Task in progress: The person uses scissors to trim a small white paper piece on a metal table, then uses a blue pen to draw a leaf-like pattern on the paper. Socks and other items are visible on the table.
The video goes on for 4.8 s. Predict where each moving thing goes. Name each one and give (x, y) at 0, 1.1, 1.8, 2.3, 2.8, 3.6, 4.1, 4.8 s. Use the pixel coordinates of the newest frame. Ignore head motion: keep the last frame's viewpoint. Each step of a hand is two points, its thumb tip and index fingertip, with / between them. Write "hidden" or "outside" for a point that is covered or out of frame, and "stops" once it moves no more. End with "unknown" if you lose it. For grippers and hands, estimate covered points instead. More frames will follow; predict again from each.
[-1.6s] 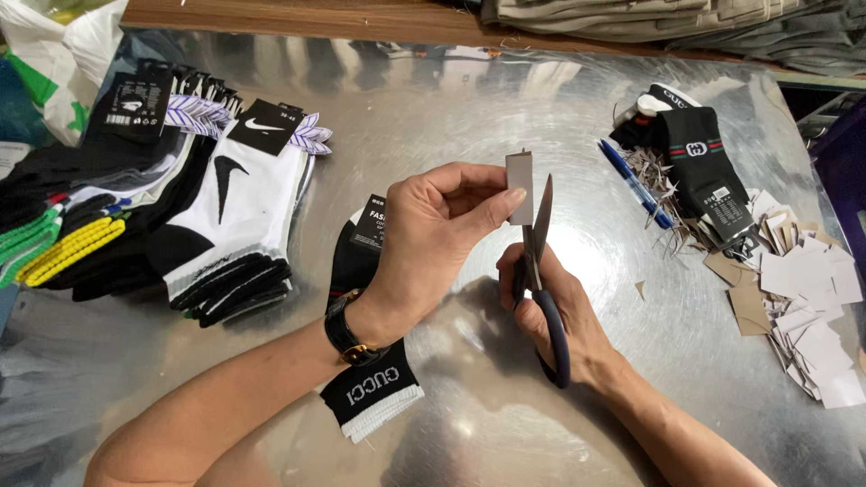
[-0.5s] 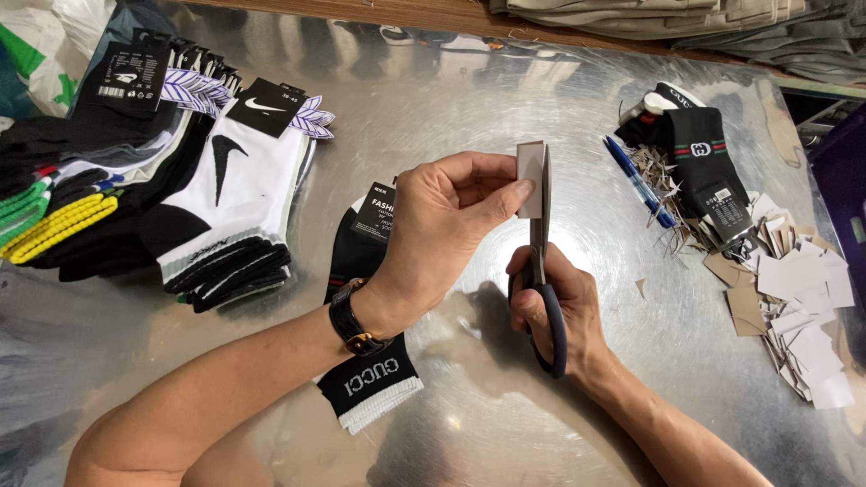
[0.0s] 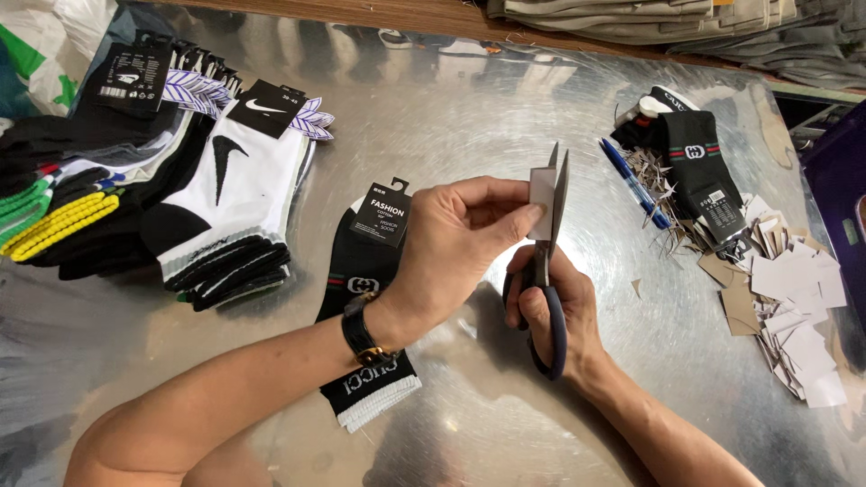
small white paper piece: (541, 203) (529, 190) (526, 186) (527, 185) (530, 187) (522, 190) (525, 206) (585, 262)
black-handled scissors: (543, 262) (540, 269) (536, 265) (536, 265) (539, 267) (533, 267) (538, 264) (701, 183)
left hand: (533, 215)/(539, 198) (526, 202)/(529, 186) (521, 198)/(524, 182) (521, 198)/(524, 182) (524, 199)/(527, 183) (516, 202)/(519, 186) (523, 208)/(525, 196) (518, 235)/(510, 198)
right hand: (525, 293)/(509, 271) (532, 304)/(509, 272) (517, 301)/(507, 266) (523, 303)/(508, 270) (528, 303)/(511, 276) (519, 294)/(508, 287) (524, 274)/(510, 272) (764, 192)/(661, 208)

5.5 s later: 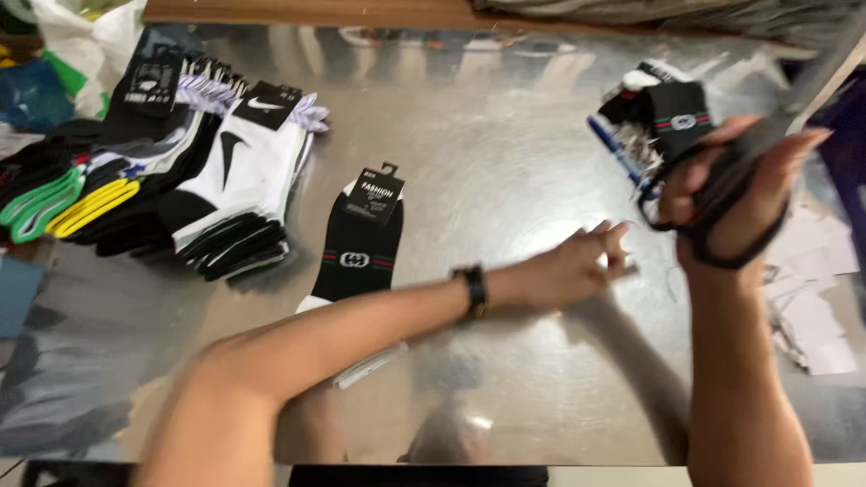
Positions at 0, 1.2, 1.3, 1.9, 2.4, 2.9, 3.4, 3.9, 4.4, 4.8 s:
small white paper piece: (618, 268) (493, 184) (486, 174) (482, 192) (488, 195) (488, 193) (485, 193) (483, 193) (479, 193) (474, 193)
black-handled scissors: (758, 149) (570, 220) (543, 242) (501, 244) stops
left hand: (591, 280)/(607, 269) (491, 189)/(503, 177) (479, 185)/(490, 170) (473, 199)/(482, 190) (477, 202)/(489, 194) (477, 201)/(489, 193) (475, 202)/(487, 194) (474, 202)/(486, 193) (470, 199)/(483, 193) (468, 196)/(477, 188)
right hand: (817, 145)/(710, 160) (568, 237)/(538, 226) (555, 266)/(509, 248) (497, 277)/(480, 249) (495, 269)/(481, 258) (485, 272)/(479, 254) (486, 271)/(480, 259) (487, 270)/(480, 264) (489, 271)/(484, 265) (493, 267)/(490, 265)

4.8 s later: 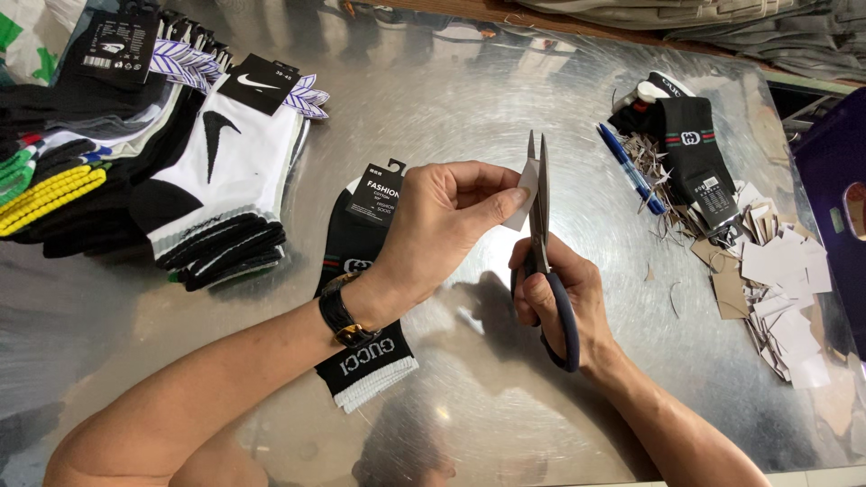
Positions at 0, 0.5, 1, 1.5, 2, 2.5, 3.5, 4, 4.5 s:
small white paper piece: (524, 193) (523, 194) (516, 196) (515, 194) (491, 196) (616, 189) (575, 210) (568, 184) (568, 182)
black-handled scissors: (540, 250) (546, 250) (543, 254) (538, 260) (660, 235) (783, 201) (651, 220) (579, 249) (570, 250)
left hand: (519, 196)/(527, 188) (519, 195)/(526, 182) (510, 197)/(519, 182) (510, 195)/(520, 182) (490, 183)/(494, 182) (625, 188)/(629, 182) (566, 213)/(573, 197) (561, 191)/(565, 169) (558, 188)/(567, 164)
right hand: (533, 278)/(513, 270) (537, 281)/(524, 276) (532, 280)/(522, 281) (523, 276)/(513, 288) (700, 248)/(604, 236) (781, 195)/(714, 197) (611, 243)/(603, 219) (577, 283)/(533, 249) (556, 275)/(532, 260)

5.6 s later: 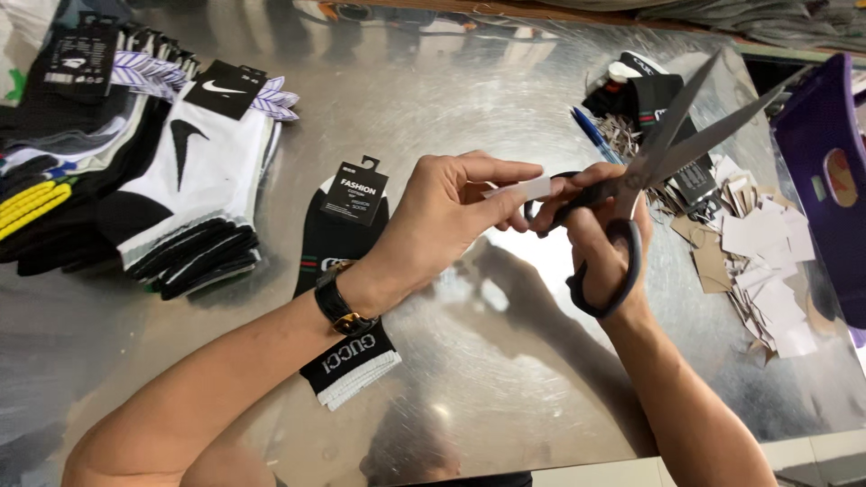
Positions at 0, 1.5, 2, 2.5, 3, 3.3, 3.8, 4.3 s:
small white paper piece: (522, 191) (502, 163) (503, 164) (500, 171) (518, 202) (516, 189) (517, 156) (517, 159)
black-handled scissors: (631, 184) (527, 218) (528, 219) (592, 188) (599, 190) (601, 186) (535, 224) (536, 222)
left hand: (529, 195)/(544, 172) (499, 174)/(503, 176) (502, 172)/(505, 178) (505, 183)/(508, 161) (518, 221)/(523, 216) (508, 200)/(510, 198) (507, 166)/(510, 170) (508, 169)/(512, 175)
right hand: (573, 207)/(580, 177) (522, 243)/(492, 224) (525, 244)/(495, 238) (581, 209)/(550, 185) (539, 212)/(562, 183) (557, 212)/(555, 187) (542, 265)/(503, 200) (539, 256)/(501, 206)

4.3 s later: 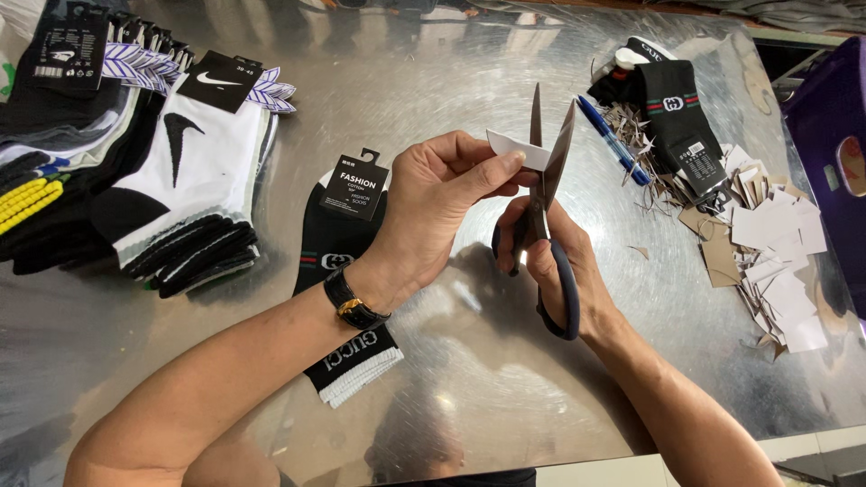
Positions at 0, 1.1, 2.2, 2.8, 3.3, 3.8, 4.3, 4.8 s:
small white paper piece: (518, 150) (513, 146) (498, 139) (399, 160) (433, 233) (428, 227) (437, 244) (474, 299)
black-handled scissors: (539, 214) (544, 215) (539, 213) (503, 223) (511, 190) stops
black Gucci socks with FASHION tag: (334, 265) (334, 265) (334, 265) (334, 265) (334, 265) (330, 241) (347, 251) (332, 241)
left hand: (509, 161)/(513, 167) (503, 155)/(507, 163) (491, 153)/(490, 153) (405, 167)/(399, 165) (440, 251)/(440, 231) (433, 242)/(434, 223) (435, 246)/(442, 225) (463, 298)/(474, 295)
right hand: (543, 247)/(503, 199) (550, 244)/(517, 242) (541, 240)/(520, 249) (500, 246)/(512, 206) (322, 95)/(315, 38) (563, 144)/(577, 103) (518, 238)/(517, 217) (498, 277)/(486, 264)

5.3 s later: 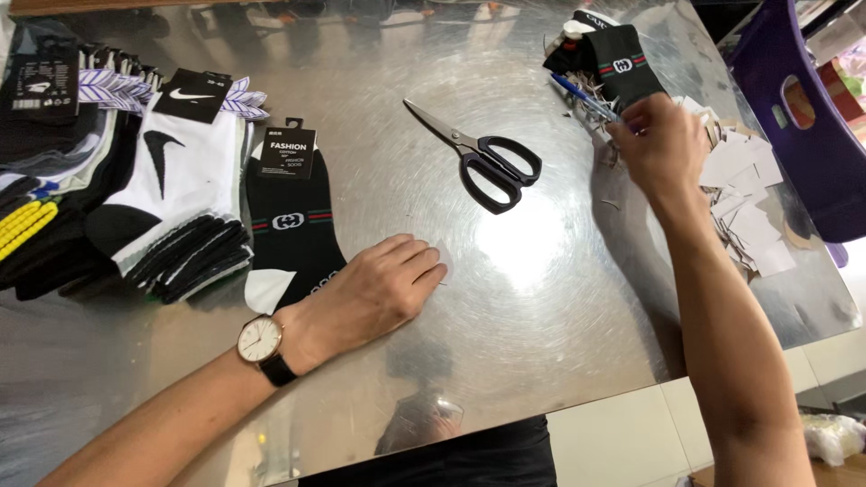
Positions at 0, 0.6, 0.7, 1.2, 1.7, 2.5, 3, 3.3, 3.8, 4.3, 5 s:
black-handled scissors: (474, 152) (474, 152) (474, 152) (474, 152) (474, 152) (453, 151) (559, 121) stops
blue pen: (595, 106) (559, 173) (577, 158) (589, 144) (553, 104) (428, 131) (504, 159) (433, 171) (482, 166) (485, 204) (472, 217)
left hand: (425, 280)/(433, 270) (426, 296)/(428, 259) (427, 297)/(429, 263) (423, 293)/(426, 257) (421, 293)/(439, 262) (436, 318)/(431, 261) (438, 326)/(429, 265) (443, 337)/(423, 277) (440, 328)/(421, 277) stops
right hand: (612, 127)/(626, 118) (583, 194)/(603, 200) (592, 178)/(615, 190) (610, 180)/(623, 185) (576, 119)/(585, 122) (470, 115)/(451, 142) (524, 156)/(538, 169) (477, 154)/(461, 171) (479, 145)/(486, 150) (463, 231)/(470, 227) (450, 245)/(463, 236)

